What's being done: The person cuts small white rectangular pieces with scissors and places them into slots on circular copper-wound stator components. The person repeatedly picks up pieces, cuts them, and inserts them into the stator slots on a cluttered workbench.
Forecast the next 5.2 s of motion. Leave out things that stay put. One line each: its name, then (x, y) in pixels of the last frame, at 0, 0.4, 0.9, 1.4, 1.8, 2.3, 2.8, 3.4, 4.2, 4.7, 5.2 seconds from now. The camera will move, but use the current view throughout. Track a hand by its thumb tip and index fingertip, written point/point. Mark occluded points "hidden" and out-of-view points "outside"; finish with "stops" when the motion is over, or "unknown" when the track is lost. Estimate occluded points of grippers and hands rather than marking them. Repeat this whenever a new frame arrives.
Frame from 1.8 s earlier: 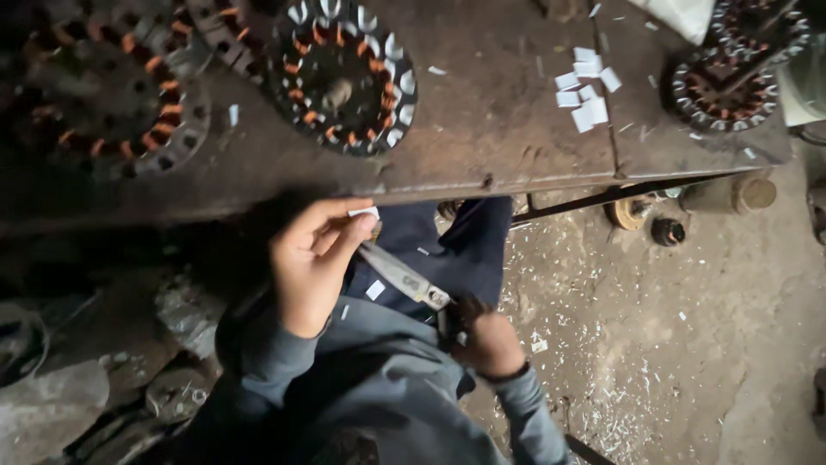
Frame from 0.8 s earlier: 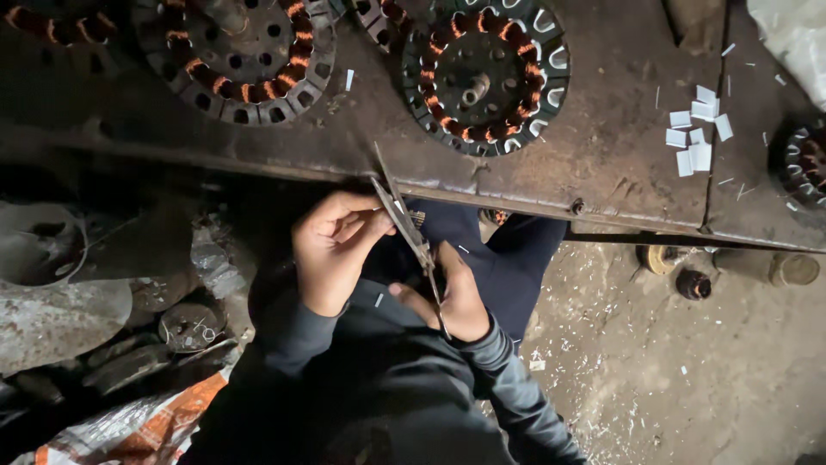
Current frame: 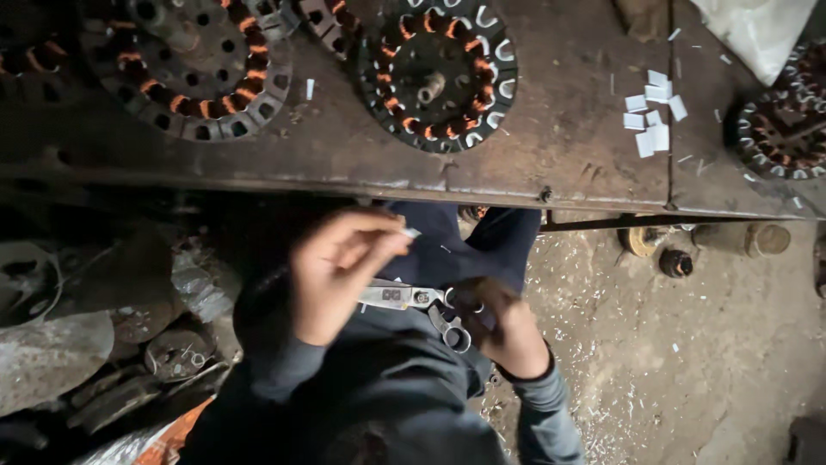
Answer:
copper-wound stator with white slot liners: (436, 75) (436, 75) (436, 75) (436, 75) (517, 138) (533, 188) (541, 195) (508, 199) (511, 208) (504, 108) (456, 83)
small white paper piece: (410, 234) (455, 258) (436, 273) (493, 235) (559, 133) (572, 205) (554, 208) (533, 210) hidden hidden hidden
left hand: (392, 241)/(394, 226) (445, 276)/(442, 271) (430, 267)/(425, 259) (449, 105)/(426, 25) (515, 146)/(530, 91) (504, 210)/(547, 170) (507, 216)/(557, 179) (526, 219)/(538, 175) (518, 229)/(541, 188) (514, 60)/(518, 41) (594, 197)/(616, 184)
right hand: (469, 315)/(462, 286) (468, 270)/(468, 263) (443, 283)/(452, 268) (492, 247)/(509, 247) (558, 149)/(570, 149) (563, 214)/(595, 199) (557, 212)/(585, 213) (541, 217)/(575, 188) (537, 216)/(564, 214) (526, 151)/(578, 95) (438, 342)/(442, 307)

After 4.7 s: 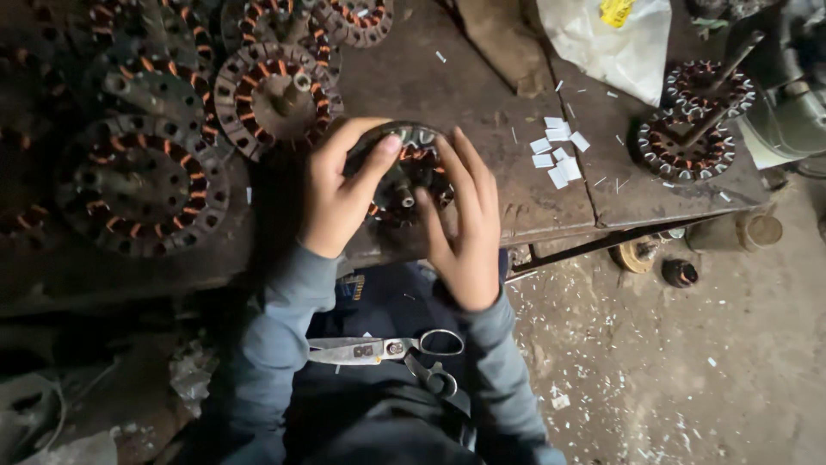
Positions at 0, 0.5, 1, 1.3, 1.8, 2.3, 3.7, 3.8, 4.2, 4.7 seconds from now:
copper-wound stator with white slot liners: (408, 174) (364, 166) stops
large metal scissors: (391, 349) (404, 356) (453, 385) (528, 359) (490, 353) (540, 341) (468, 369) (449, 375) (407, 369) (407, 369)
small white paper piece: (543, 160) (543, 160) (524, 182) (492, 202) (501, 232) (534, 281) (461, 285) (463, 284) (466, 281) (457, 291)
left hand: (393, 143)/(394, 128) (486, 224)/(495, 210) (530, 200)/(523, 189) (485, 239)/(488, 210) (498, 246)/(496, 239) (531, 295)/(542, 280) (460, 295)/(456, 272) (454, 296)/(455, 274) (453, 291)/(460, 275) (455, 301)/(450, 302)
right hand: (431, 202)/(447, 153) (436, 390)/(430, 354) (465, 409)/(471, 383) (504, 406)/(516, 403) (471, 395)/(473, 391) (501, 375)/(535, 332) (475, 382)/(488, 382) (462, 394)/(471, 384) (469, 347)/(475, 326) (474, 294)/(474, 289)

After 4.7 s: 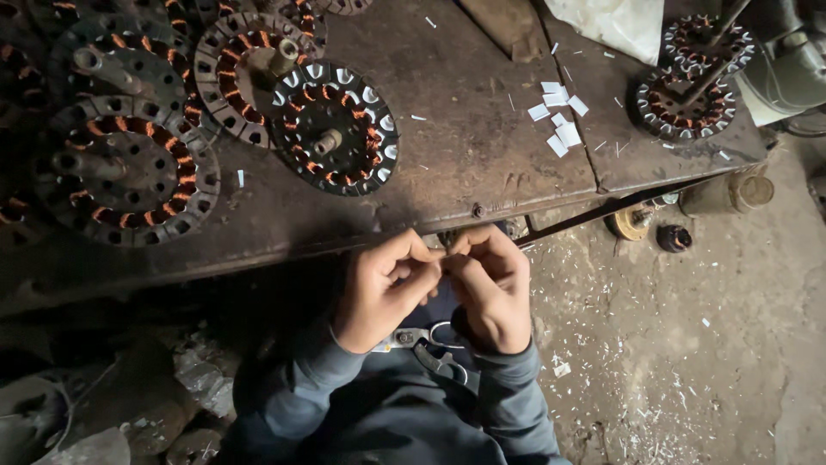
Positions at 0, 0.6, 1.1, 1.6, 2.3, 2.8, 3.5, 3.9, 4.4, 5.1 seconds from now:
copper-wound stator with white slot liners: (333, 129) (333, 129) (379, 142) (425, 166) (457, 179) (458, 177) (443, 181) (448, 187) (451, 194) (438, 203)
small white paper piece: (439, 254) (405, 263) (435, 230) hidden hidden (475, 186) (461, 188) hidden hidden hidden
left hand: (438, 266)/(433, 266) (398, 251)/(390, 248) (365, 183)/(358, 147) (406, 183)/(410, 144) (431, 206)/(452, 156) (431, 202)/(455, 154) (445, 202)/(447, 163) (454, 206)/(446, 169) (457, 225)/(451, 188) (451, 232)/(443, 195)
right hand: (456, 256)/(455, 252) (409, 272)/(422, 256) (440, 238)/(452, 240) (440, 176)/(451, 179) (474, 192)/(497, 185) (469, 201)/(483, 196) (466, 204)/(481, 162) (474, 206)/(486, 178) (471, 220)/(487, 197) (465, 228)/(471, 198)

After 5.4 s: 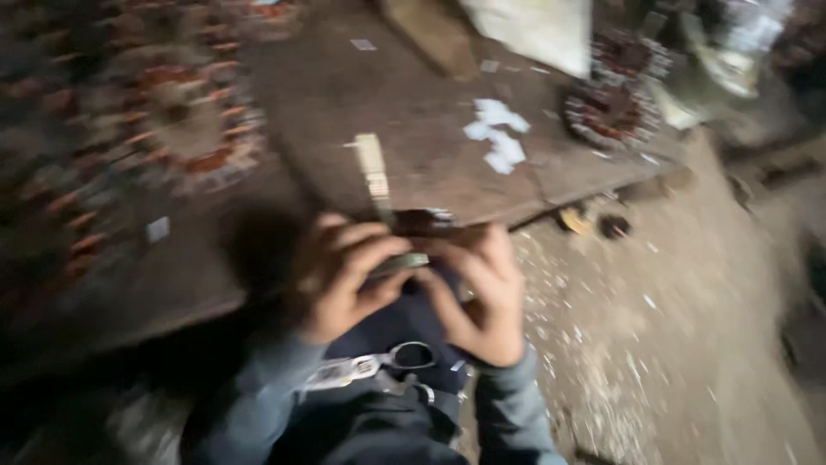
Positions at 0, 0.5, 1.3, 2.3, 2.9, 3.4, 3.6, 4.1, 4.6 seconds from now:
copper-wound stator with white slot liners: (403, 256) (330, 254) (357, 221) (257, 199) stops
large metal scissors: (365, 367) (365, 367) (365, 367) (357, 373) (469, 387) (472, 333) (407, 323) (388, 328) (384, 332)
small white paper piece: (498, 163) (498, 163) (498, 163) (498, 163) (489, 161) (452, 230) (385, 285) (375, 288) (396, 305)
left hand: (406, 269)/(397, 237) (338, 259)/(325, 237) (376, 242)/(350, 198) (285, 244)/(262, 216) (508, 217)/(504, 182) (459, 249)/(464, 232) (390, 298)/(392, 280) (361, 295)/(363, 281) (362, 292)/(360, 281)
right hand: (422, 267)/(428, 238) (420, 267)/(432, 227) (392, 237)/(406, 192) (407, 404)/(399, 361) (476, 432)/(488, 411) (444, 388)/(456, 347) (388, 388)/(395, 338) (352, 367)/(363, 325) (359, 358)/(367, 350)

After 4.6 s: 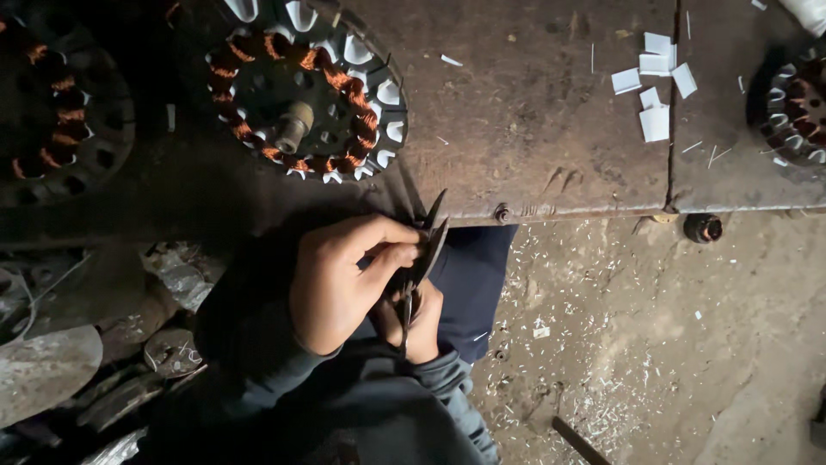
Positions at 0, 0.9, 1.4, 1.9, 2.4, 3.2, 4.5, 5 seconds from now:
copper-wound stator with white slot liners: (302, 88) (302, 88) (302, 88) (302, 88) (302, 88) (435, 188) (446, 208) (388, 217)
large metal scissors: (416, 274) (398, 307) stops
small white paper piece: (450, 279) (490, 325) (469, 312) (409, 313) (444, 329) hidden hidden (411, 257)
left hand: (410, 248)/(412, 233) (471, 320)/(473, 308) (441, 300)/(435, 303) (375, 285)/(366, 278) (397, 226)/(361, 144) (435, 227)/(430, 183) (426, 244)/(421, 214) (398, 260)/(378, 195)
right hand: (382, 296)/(393, 292) (473, 333)/(480, 319) (467, 315)/(470, 310) (414, 342)/(430, 322) (444, 338)/(448, 330) (498, 211)/(505, 207) (486, 224)/(507, 241) (422, 238)/(472, 172)

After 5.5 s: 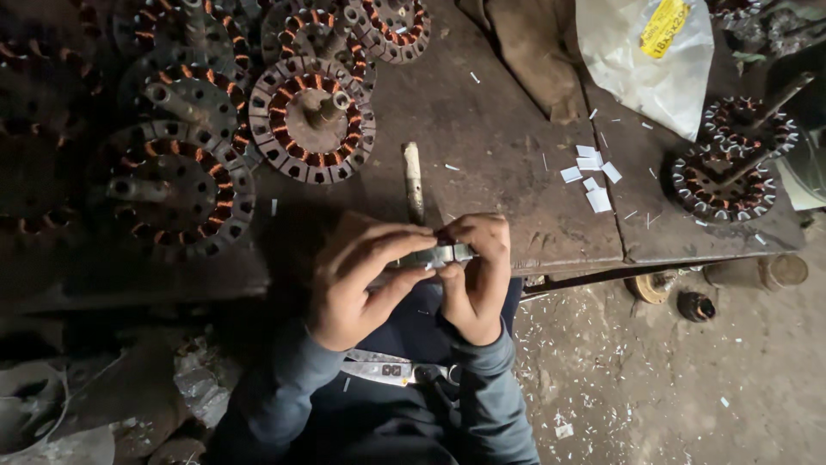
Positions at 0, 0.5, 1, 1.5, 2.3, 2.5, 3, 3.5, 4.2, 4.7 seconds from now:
copper-wound stator with white slot liners: (429, 256) (423, 253) (455, 203) (452, 198) (426, 190) stops
large metal scissors: (413, 373) (413, 373) hidden hidden (434, 379) (449, 388) (554, 401) (461, 348) (460, 340) (458, 389)
small white paper piece: hidden hidden (710, 234) (710, 234) (710, 234) (664, 210) (562, 305) (473, 311) (484, 297) (504, 356)
right hand: (439, 263)/(458, 231) (442, 256)/(462, 228) (453, 211)/(456, 196) (437, 204)/(437, 189) (458, 427)/(468, 382) (468, 410)/(479, 391) (509, 420)/(528, 400) (421, 391)/(444, 365) (427, 371)/(437, 371) (490, 412)/(489, 376)

